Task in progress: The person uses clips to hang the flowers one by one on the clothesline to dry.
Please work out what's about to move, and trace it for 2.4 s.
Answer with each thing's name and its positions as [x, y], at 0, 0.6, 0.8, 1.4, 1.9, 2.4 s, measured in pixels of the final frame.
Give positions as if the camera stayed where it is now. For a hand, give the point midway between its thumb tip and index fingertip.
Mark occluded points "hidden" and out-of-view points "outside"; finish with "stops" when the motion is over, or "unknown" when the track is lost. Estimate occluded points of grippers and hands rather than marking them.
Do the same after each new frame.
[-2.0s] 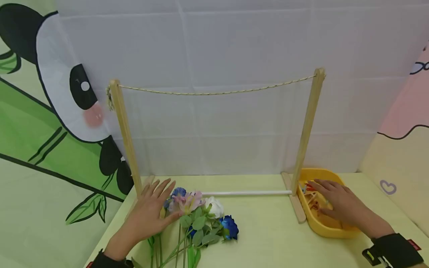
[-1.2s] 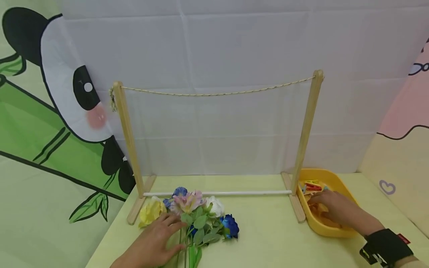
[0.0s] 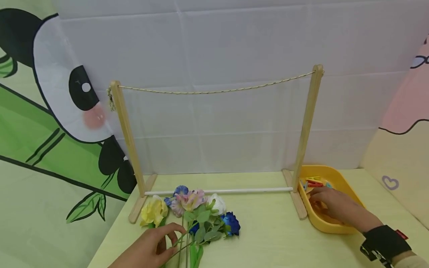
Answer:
white rose: [212, 206] [213, 207] [214, 206] [215, 204] [213, 197] [192, 193]
orange clothespin: hidden hidden hidden hidden [306, 180] [264, 154]
left hand: [178, 241] [192, 225] [195, 209] [206, 182] [202, 166] [186, 147]
right hand: [307, 206] [308, 208] [310, 207] [304, 201] [297, 182] [259, 155]

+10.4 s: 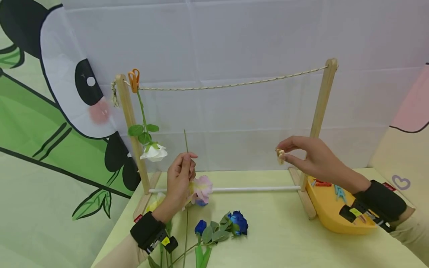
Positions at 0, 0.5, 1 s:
pink iris: [200, 188] [197, 179] [190, 167]
cream clothespin: [280, 156] [255, 132] [216, 98]
left hand: [187, 157] [183, 148] [176, 134]
right hand: [274, 154] [250, 129] [210, 96]

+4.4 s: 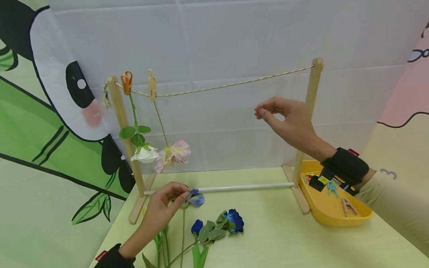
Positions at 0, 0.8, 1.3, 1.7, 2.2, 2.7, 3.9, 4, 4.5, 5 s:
blue tulip: [199, 253] [199, 253] [199, 253] [199, 253] [198, 253] [203, 254] [212, 242] [213, 242] [203, 254] [206, 257]
blue rose with leaves: [222, 226] [222, 226] [222, 226] [222, 226] [222, 226] [227, 223] stops
turquoise clothespin: [332, 188] [332, 188] [332, 188] [332, 188] [333, 189] hidden [324, 195] stops
left hand: [182, 193] [195, 231] [195, 239] [192, 241] [190, 247] [196, 248] [198, 233] [198, 232] [223, 256] outside
right hand: [253, 111] [306, 151] [315, 171] [324, 181] [323, 189] [320, 193] [311, 196] stops

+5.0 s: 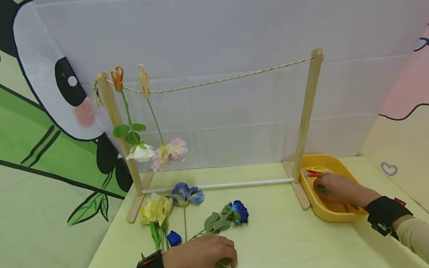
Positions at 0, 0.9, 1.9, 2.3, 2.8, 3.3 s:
blue tulip: [204, 257] [222, 200] [186, 151] [186, 147] [184, 146] [182, 144]
turquoise clothespin: [323, 191] [314, 167] [226, 99] [190, 78] [169, 80] [166, 86]
left hand: outside [220, 203] [184, 138] [183, 132] [179, 130] [179, 128]
right hand: [308, 192] [300, 167] [222, 93] [187, 68] [166, 69] [162, 75]

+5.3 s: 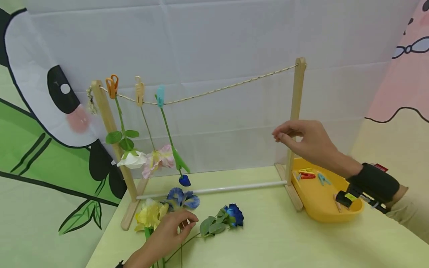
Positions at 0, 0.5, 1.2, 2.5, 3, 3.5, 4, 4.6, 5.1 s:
blue rose with leaves: [222, 220] [223, 224] [230, 220] [234, 229] [226, 230] [222, 224] [218, 220] [203, 185] [195, 165]
pale pink clothespin: [338, 203] [338, 203] [340, 206] [325, 202] [321, 201] [309, 186] [295, 168] [245, 146] [211, 104]
left hand: [192, 223] [197, 239] [211, 241] outside outside [246, 251] [221, 186] [199, 151] [189, 129]
right hand: [270, 137] [311, 179] [328, 202] [308, 206] [305, 204] [307, 193] [288, 173] [239, 146] [205, 99]

